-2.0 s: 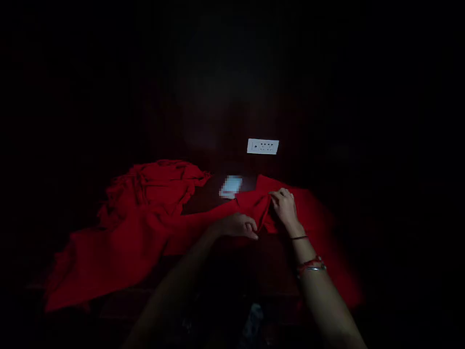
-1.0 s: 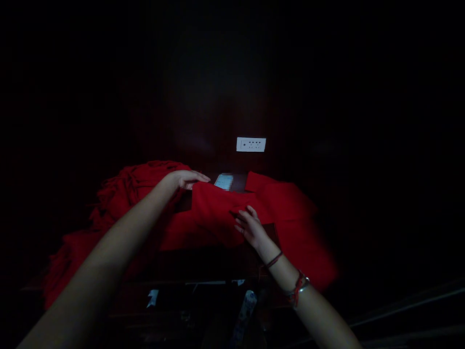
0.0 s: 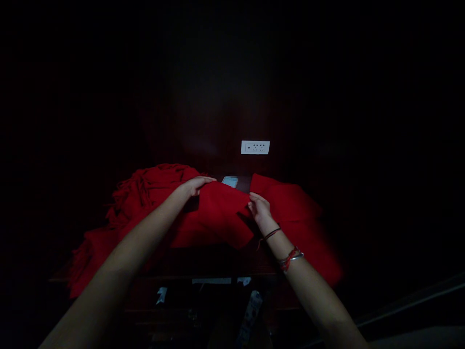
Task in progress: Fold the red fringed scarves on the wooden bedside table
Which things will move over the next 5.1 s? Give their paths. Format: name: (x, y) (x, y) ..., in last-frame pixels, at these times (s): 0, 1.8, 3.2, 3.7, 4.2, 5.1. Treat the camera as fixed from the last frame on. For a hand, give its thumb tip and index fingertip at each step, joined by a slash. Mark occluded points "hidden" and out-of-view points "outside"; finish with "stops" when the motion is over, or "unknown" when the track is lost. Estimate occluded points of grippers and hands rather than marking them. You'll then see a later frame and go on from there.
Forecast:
long red fringed scarf: (203, 221) (197, 229) (193, 231) (186, 231) (201, 229) (208, 223)
left hand: (216, 182)/(217, 179) (258, 195)/(260, 187) (174, 197)/(174, 196) unknown
right hand: (250, 198)/(252, 194) (305, 207)/(314, 195) (236, 235)/(237, 220) (277, 229)/(279, 222) (258, 223)/(256, 216) (325, 197)/(323, 191)

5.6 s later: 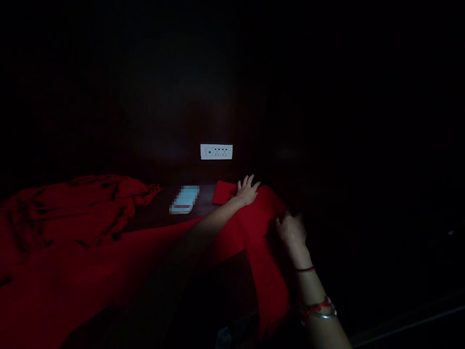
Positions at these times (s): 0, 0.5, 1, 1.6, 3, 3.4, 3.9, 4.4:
long red fringed scarf: (149, 254) (150, 262) (133, 267) (128, 263) (130, 262) (128, 263) (127, 265) (131, 262)
left hand: (257, 194)/(260, 184) (201, 222)/(202, 207) (169, 233)/(174, 218) (174, 269)/(183, 260) (176, 274)/(182, 271) (181, 278)/(185, 276) (172, 289)/(185, 285) (201, 249)/(203, 236)
right hand: (277, 217)/(283, 216) (256, 212)/(264, 201) (218, 263)/(212, 262) (219, 257)/(211, 247) (217, 256)/(208, 256) (217, 260)/(210, 262) (220, 262)/(211, 265) (211, 256)/(211, 240)

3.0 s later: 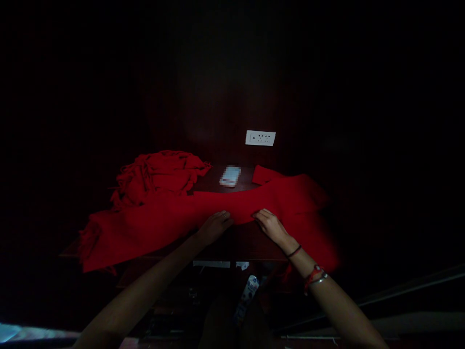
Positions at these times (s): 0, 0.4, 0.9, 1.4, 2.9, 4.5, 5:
left hand: (228, 224)/(231, 224) (232, 227)/(234, 227) (227, 232)/(234, 232) (245, 212)/(246, 204) (245, 224)/(247, 227) (236, 216)/(234, 204) (239, 195)/(239, 191)
right hand: (258, 219)/(250, 219) (257, 222)/(251, 223) (260, 224)/(252, 225) (253, 218)/(252, 209) (260, 224)/(255, 226) (279, 196)/(277, 187) (268, 219)/(259, 214)

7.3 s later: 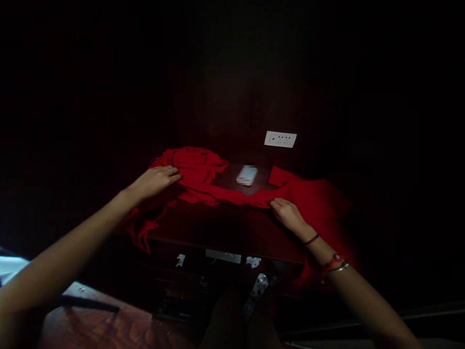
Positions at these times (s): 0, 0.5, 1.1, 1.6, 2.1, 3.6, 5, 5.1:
long red fringed scarf: (222, 195) (223, 213) (225, 212) (223, 214) (222, 201) stops
left hand: (169, 180)/(182, 180) (188, 229)/(198, 222) (208, 216)/(213, 213) (209, 209)/(211, 203) (203, 188)/(206, 175) (241, 217)/(242, 213) (237, 210)/(235, 210) (241, 208)/(241, 202)
right hand: (273, 208)/(270, 208) (260, 226)/(255, 225) (264, 230)/(258, 230) (256, 197)/(254, 193) (252, 188)/(252, 180) (260, 213)/(255, 210) (265, 212)/(260, 204) (262, 216)/(260, 205)

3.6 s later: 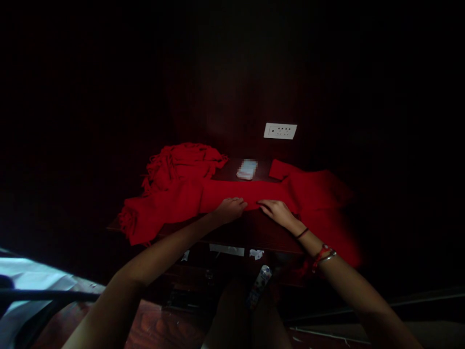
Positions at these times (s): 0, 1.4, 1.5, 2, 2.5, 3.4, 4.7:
left hand: (242, 211)/(243, 207) (238, 204)/(236, 205) (242, 202)/(242, 197) (244, 195)/(245, 187) (244, 196)/(239, 186) (235, 200)/(235, 191) (236, 213)/(236, 214)
right hand: (261, 207)/(257, 203) (266, 205)/(261, 198) (264, 209)/(261, 198) (255, 198)/(255, 186) (269, 198)/(271, 189) (250, 208)/(249, 197) (256, 214)/(254, 215)

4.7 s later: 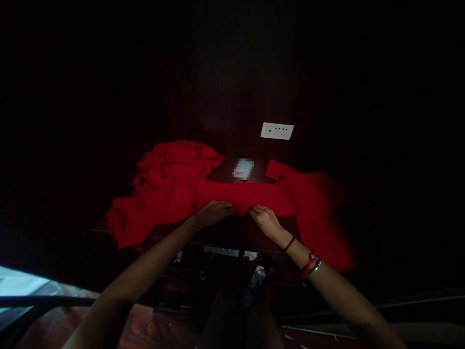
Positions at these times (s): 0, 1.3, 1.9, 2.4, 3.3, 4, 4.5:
long red fringed scarf: (220, 197) (218, 200) (218, 200) (220, 198) (233, 202) stops
left hand: (232, 214)/(231, 215) (223, 197)/(221, 187) (233, 188)/(234, 183) (239, 185)/(240, 185) (322, 171)/(325, 165) (278, 197)/(276, 180) (243, 222)/(262, 215)
right hand: (252, 215)/(250, 216) (256, 198)/(255, 191) (278, 211)/(272, 200) (263, 210)/(261, 211) (348, 191)/(343, 192) (330, 205)/(326, 198) (339, 199)/(332, 195)

